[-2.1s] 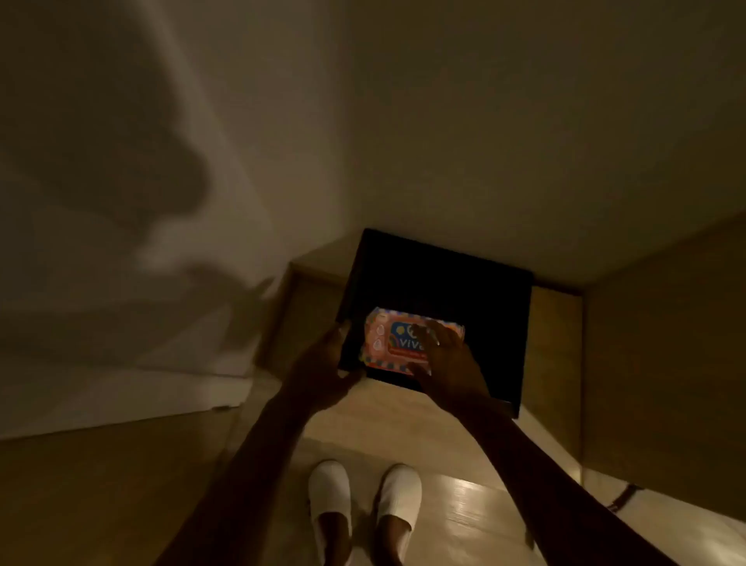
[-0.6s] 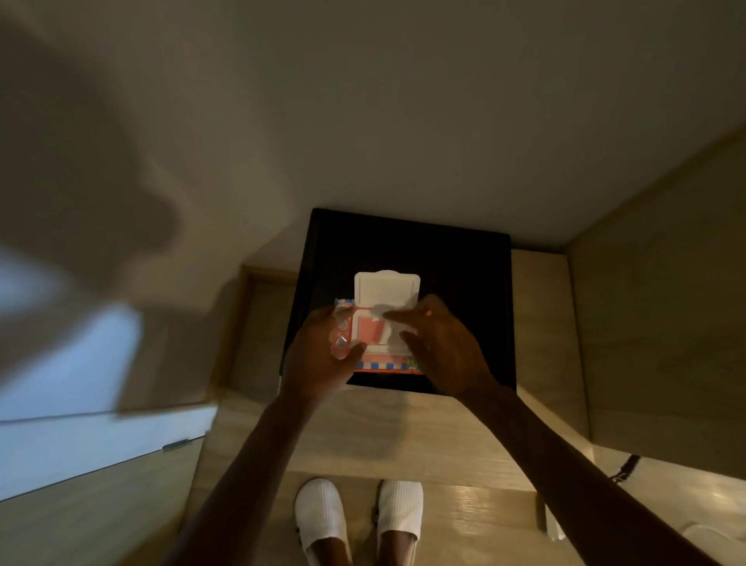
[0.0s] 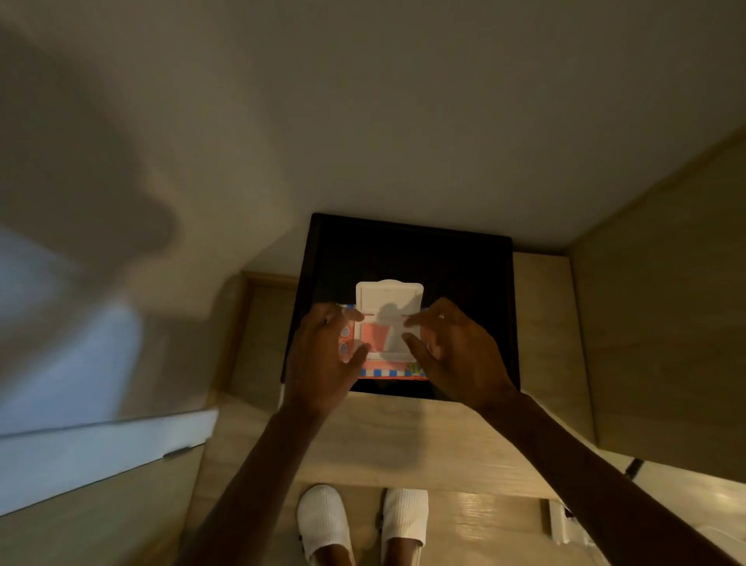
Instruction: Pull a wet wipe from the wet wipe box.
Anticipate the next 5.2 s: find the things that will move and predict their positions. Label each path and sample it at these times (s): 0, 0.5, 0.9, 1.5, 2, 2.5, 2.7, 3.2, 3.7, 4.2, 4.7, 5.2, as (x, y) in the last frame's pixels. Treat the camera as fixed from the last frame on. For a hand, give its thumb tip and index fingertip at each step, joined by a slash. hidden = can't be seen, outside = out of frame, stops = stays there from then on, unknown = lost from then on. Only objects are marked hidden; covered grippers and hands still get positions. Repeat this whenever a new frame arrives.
white wet wipe: hidden hidden hidden hidden hidden hidden hidden (394, 337) (400, 327) (404, 337) (409, 341) (423, 343)
right hand: (407, 339)/(409, 320) (388, 342)/(394, 336) (390, 343)/(394, 335) (392, 362)/(396, 333) (389, 369)/(397, 325) (399, 340)/(398, 335) (398, 333)/(398, 335) (389, 342)/(395, 324) (416, 312)/(418, 313) (410, 322)/(418, 318) (412, 321)/(419, 313) (431, 342)/(433, 335)

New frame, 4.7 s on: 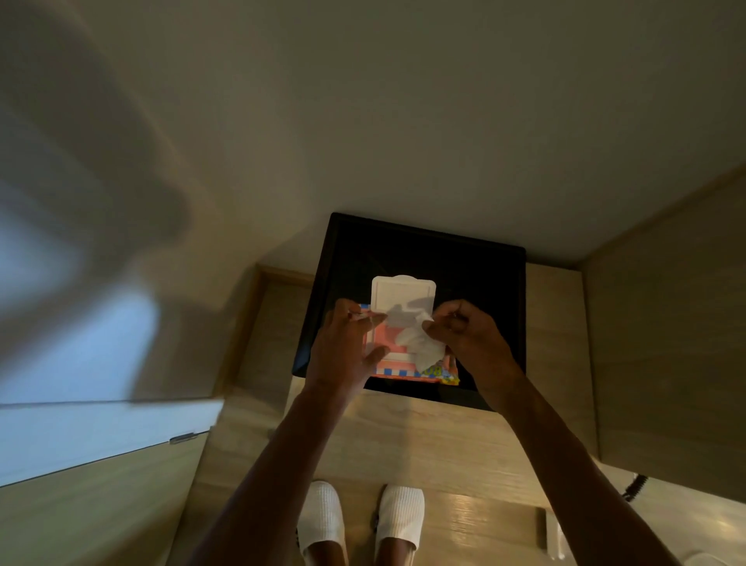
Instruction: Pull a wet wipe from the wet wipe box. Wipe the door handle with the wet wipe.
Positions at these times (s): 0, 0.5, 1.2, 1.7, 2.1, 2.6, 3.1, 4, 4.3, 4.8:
orange wet wipe pack with white flip lid: (400, 347) (402, 347) (406, 343) (411, 346) (411, 344) (379, 392) (379, 392) (379, 392) hidden hidden
white wet wipe: (422, 342) (435, 345) (494, 290) (489, 303) (487, 310) (467, 442) hidden hidden hidden hidden
left hand: (389, 347)/(381, 310) (389, 348)/(380, 311) (395, 332)/(363, 273) (411, 334)/(383, 284) (394, 341)/(384, 297) outside/(184, 432) unknown
right hand: (426, 323)/(433, 315) (443, 345)/(445, 338) (510, 251)/(500, 245) (505, 267)/(501, 257) (505, 275)/(502, 263) (474, 397)/(428, 383) unknown

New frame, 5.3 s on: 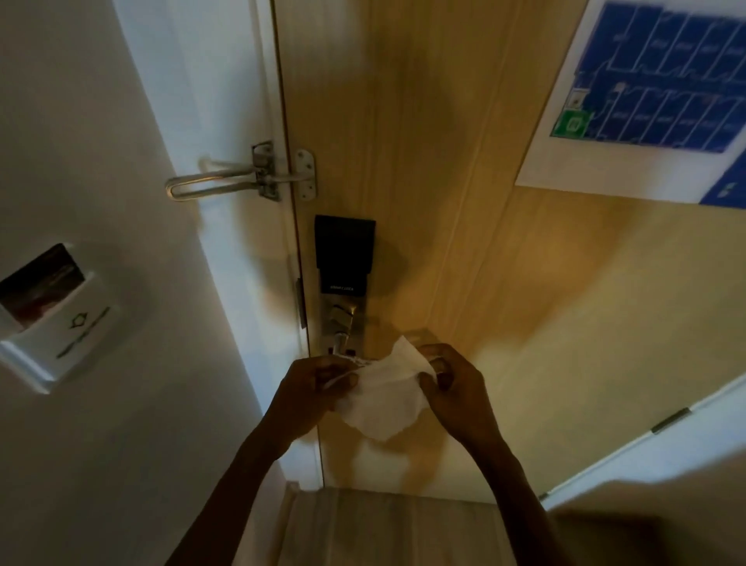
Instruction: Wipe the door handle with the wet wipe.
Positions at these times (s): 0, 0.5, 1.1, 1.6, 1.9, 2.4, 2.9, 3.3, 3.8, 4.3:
white wet wipe: (385, 392) (379, 381) (370, 373) (377, 376) (364, 387) (357, 379) (369, 362) (349, 374) (354, 387) (369, 387)
left hand: (351, 379)/(359, 368) (326, 390)/(332, 384) (330, 408)/(330, 389) (341, 393)/(341, 367) (354, 386)/(343, 361) (336, 369)/(333, 360) (344, 342)/(335, 340) (332, 349)/(330, 346) (332, 353)/(334, 346) (329, 357)/(331, 348)
right hand: (420, 372)/(416, 354) (436, 344)/(412, 333) (381, 323)/(374, 333) (354, 336)/(354, 333) (352, 340)/(353, 343) (386, 354)/(379, 352) (392, 337)/(396, 329) (355, 360)/(358, 345) (356, 367)/(361, 358) (378, 375)/(378, 359)

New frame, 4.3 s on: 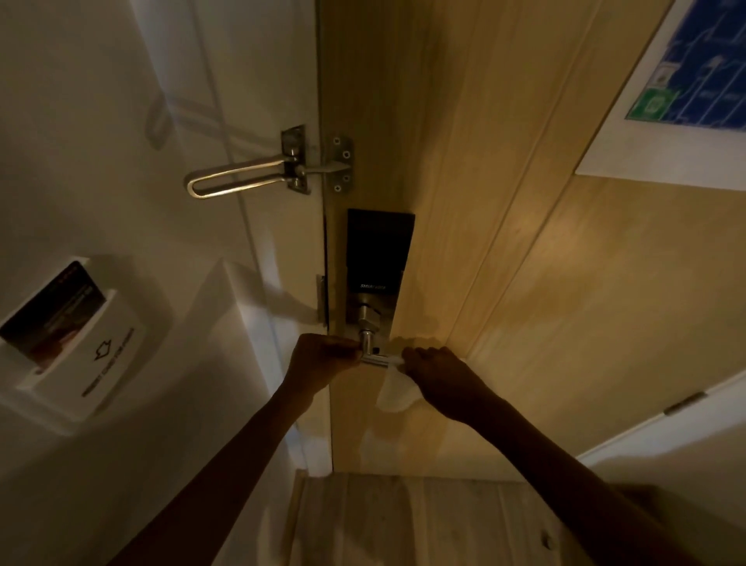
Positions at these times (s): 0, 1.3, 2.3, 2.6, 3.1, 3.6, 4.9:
white wet wipe: (399, 387) (399, 384) (389, 374) (377, 374) (394, 374) (415, 387) (421, 367)
right hand: (408, 375)/(406, 358) (394, 368)/(400, 358) (393, 367)/(400, 349) (376, 385)/(386, 340) (393, 389)/(405, 343) (429, 374)/(430, 346) (428, 356)/(423, 350)

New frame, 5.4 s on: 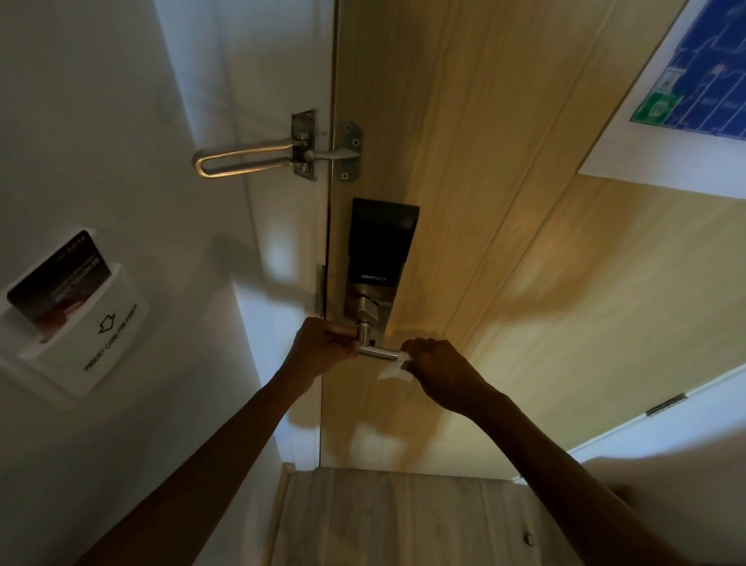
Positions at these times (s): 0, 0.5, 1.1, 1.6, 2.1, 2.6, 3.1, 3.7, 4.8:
white wet wipe: (396, 365) (377, 364) (389, 366) (372, 362) (364, 361) (362, 366) (363, 360) (375, 363) (368, 361)
right hand: (407, 371)/(404, 355) (390, 366)/(390, 352) (407, 375)/(400, 361) (377, 375)/(385, 350) (364, 367)/(371, 347) (363, 352)/(365, 352) (373, 364)/(377, 354) (385, 361)/(387, 354) (372, 361)/(376, 353)

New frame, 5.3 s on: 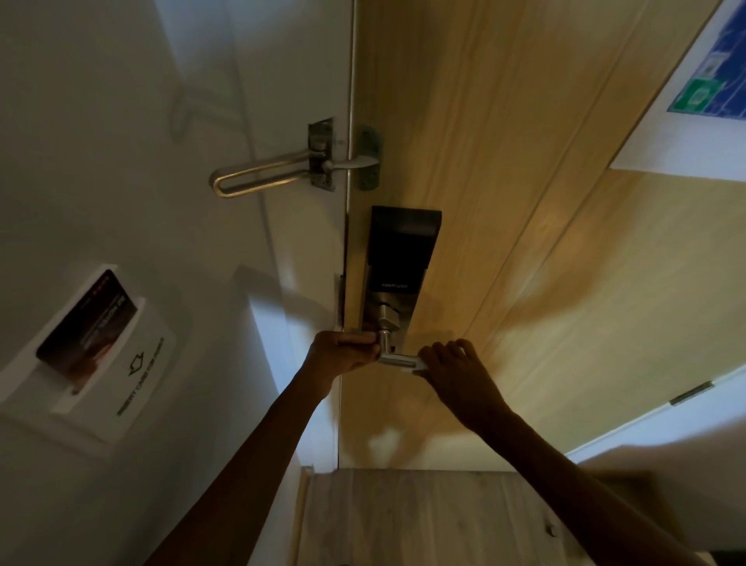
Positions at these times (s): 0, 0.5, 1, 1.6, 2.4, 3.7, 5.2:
white wet wipe: (418, 366) (391, 367) (441, 355) (446, 356) (402, 368) (384, 371) (431, 369)
right hand: (420, 373)/(425, 361) (396, 370)/(403, 358) (450, 364)/(444, 354) (447, 382)/(456, 353) (405, 366)/(401, 359) (392, 365)/(388, 361) (432, 367)/(432, 356)

